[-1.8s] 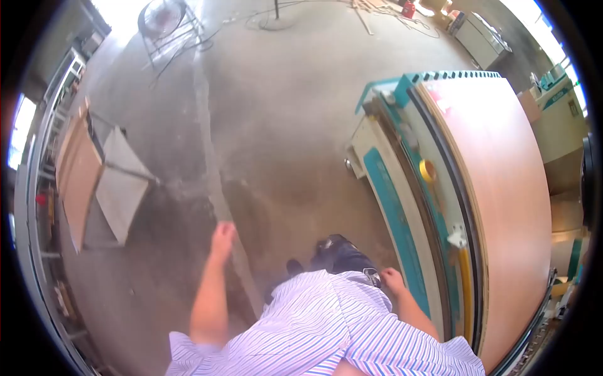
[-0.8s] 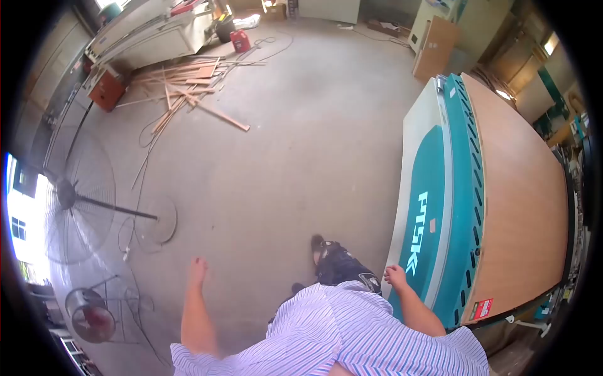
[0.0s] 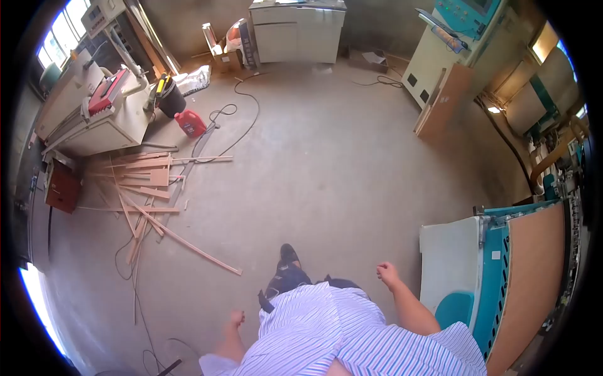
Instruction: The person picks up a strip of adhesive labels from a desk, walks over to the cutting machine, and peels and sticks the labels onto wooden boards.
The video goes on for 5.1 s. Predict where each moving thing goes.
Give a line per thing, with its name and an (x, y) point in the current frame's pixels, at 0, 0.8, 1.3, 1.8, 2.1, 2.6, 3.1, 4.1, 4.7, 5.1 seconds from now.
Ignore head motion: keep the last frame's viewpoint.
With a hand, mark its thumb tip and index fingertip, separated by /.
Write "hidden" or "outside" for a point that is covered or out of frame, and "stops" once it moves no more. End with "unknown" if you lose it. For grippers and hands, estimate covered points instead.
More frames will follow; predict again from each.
long white strip of printed labels: (323, 70) (323, 70) (323, 70) (323, 70) (323, 70) (325, 58) (331, 17) outside outside outside
left hand: (244, 310)/(245, 313) (256, 117)/(253, 123) (303, 32)/(301, 35) (317, 48)/(315, 50) (312, 74)/(314, 73) (322, 59)/(322, 57) (327, 7)/(328, 8) outside outside outside
right hand: (377, 267)/(377, 266) (367, 67)/(365, 69) (349, 52)/(349, 56) (336, 48)/(340, 52) (333, 52)/(339, 55) (334, 49)/(339, 52) (338, 15)/(337, 21) outside outside outside

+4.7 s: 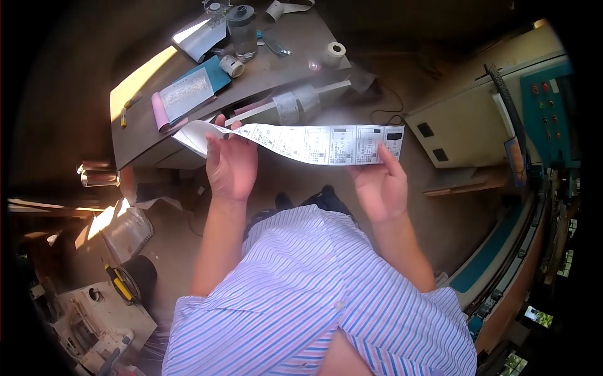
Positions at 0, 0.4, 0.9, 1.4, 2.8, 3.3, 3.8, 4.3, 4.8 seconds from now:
long white strip of printed labels: (297, 144) (288, 133) (287, 170) (284, 180) (385, 314) (390, 361) outside outside outside
left hand: (207, 136)/(224, 118) (216, 120)/(217, 105) (240, 153)/(239, 137) (257, 155)/(245, 147) (412, 328)/(430, 315) (413, 368)/(424, 365) outside outside outside
right hand: (384, 145)/(370, 131) (373, 164)/(359, 152) (353, 194)/(344, 189) (338, 205)/(335, 205) (352, 346)/(352, 341) (349, 375)/(350, 372) outside outside outside

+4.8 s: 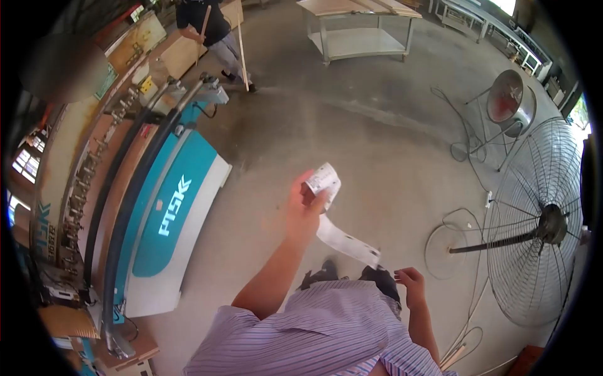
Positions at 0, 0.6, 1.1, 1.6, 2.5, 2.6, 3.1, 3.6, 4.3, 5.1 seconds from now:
long white strip of printed labels: (327, 221) (397, 51) (359, 13) (309, 4) (219, 24) (209, 26) (171, 43) (147, 58) (123, 74) (111, 83)
left hand: (325, 195)/(312, 174) (392, 49)/(384, 43) (349, 4)/(345, 3) outside (211, 19)/(206, 21) (202, 22)/(197, 24) (167, 43)/(164, 45) (150, 60)/(150, 62) (125, 79)/(126, 80) (110, 90)/(110, 90)
right hand: (401, 273)/(399, 274) (406, 69)/(399, 57) (365, 16)/(361, 16) (327, 10)/(324, 12) (232, 28)/(231, 30) (221, 28)/(220, 29) (173, 42)/(173, 43) (145, 55)/(145, 56) (122, 68)/(122, 68) (112, 76)/(112, 76)

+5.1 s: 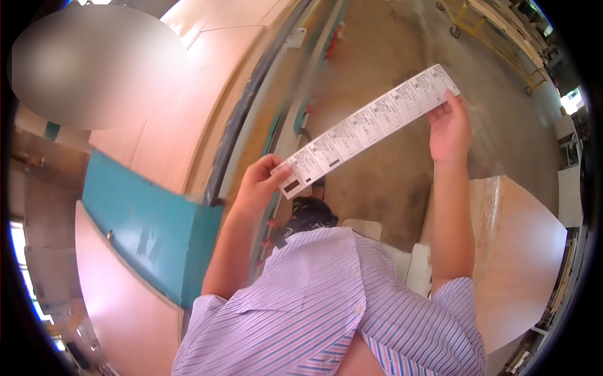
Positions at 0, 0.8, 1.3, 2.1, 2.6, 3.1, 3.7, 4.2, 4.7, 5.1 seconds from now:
long white strip of printed labels: (369, 126) (362, 22) outside (302, 17) (288, 30) (311, 66) (330, 87) stops
small white printed label: hidden hidden hidden hidden (294, 33) (291, 7) (272, 23) (272, 26) (274, 25) (268, 23)
left hand: (287, 172)/(287, 174) (333, 39)/(336, 40) (351, 8)/(350, 8) (304, 15)/(299, 15) (291, 27)/(287, 28) (312, 67)/(309, 71) (337, 89)/(334, 91) (335, 91)/(332, 94) (336, 92)/(333, 95) (331, 88)/(329, 91)
right hand: (450, 97)/(448, 92) (391, 8)/(391, 7) outside (305, 10)/(302, 13) (292, 20)/(290, 24) outside/(287, 3) (271, 16)/(267, 15) (272, 16)/(270, 16) (274, 16)/(271, 16) (267, 15)/(265, 14)

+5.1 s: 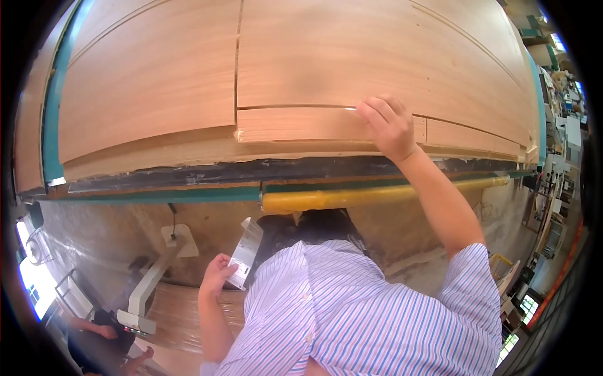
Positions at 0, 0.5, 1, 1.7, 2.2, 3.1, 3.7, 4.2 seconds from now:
long white strip of printed labels: (247, 252) (246, 248) (247, 245) (249, 240) (245, 244) (462, 237) (498, 214) (486, 199)
small white printed label: (352, 110) (347, 120) (348, 124) (356, 124) stops
left hand: (237, 267)/(232, 263) (236, 264)/(232, 260) (238, 261)/(233, 257) (239, 257)/(234, 254) (237, 255)/(232, 250) (454, 251)/(453, 241) (496, 225)/(494, 218) (487, 204)/(486, 200)
right hand: (367, 109)/(366, 105) (362, 124)/(357, 116) (360, 131)/(356, 123) (373, 146)/(375, 125) (333, 92)/(351, 57) (472, 231)/(466, 229) (504, 228)/(516, 214) (494, 205)/(491, 196)

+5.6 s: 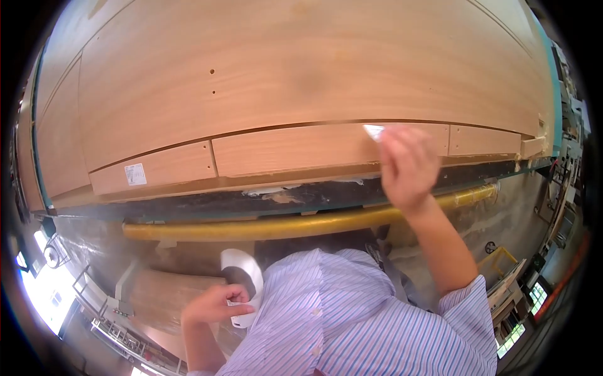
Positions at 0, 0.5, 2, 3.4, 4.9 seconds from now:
long white strip of printed labels: (251, 274) (240, 272) (231, 346) (480, 266) (400, 250)
small white printed label: (375, 133) (392, 122) (353, 144) stops
left hand: (251, 312)/(244, 307) (242, 308)/(233, 305) (206, 366)/(203, 358) (485, 263)/(479, 260) (394, 263)/(389, 263)
right hand: (390, 140)/(393, 134) (398, 126)/(403, 123) (330, 293)/(287, 309) (499, 252)/(496, 247) (486, 168)/(489, 164)

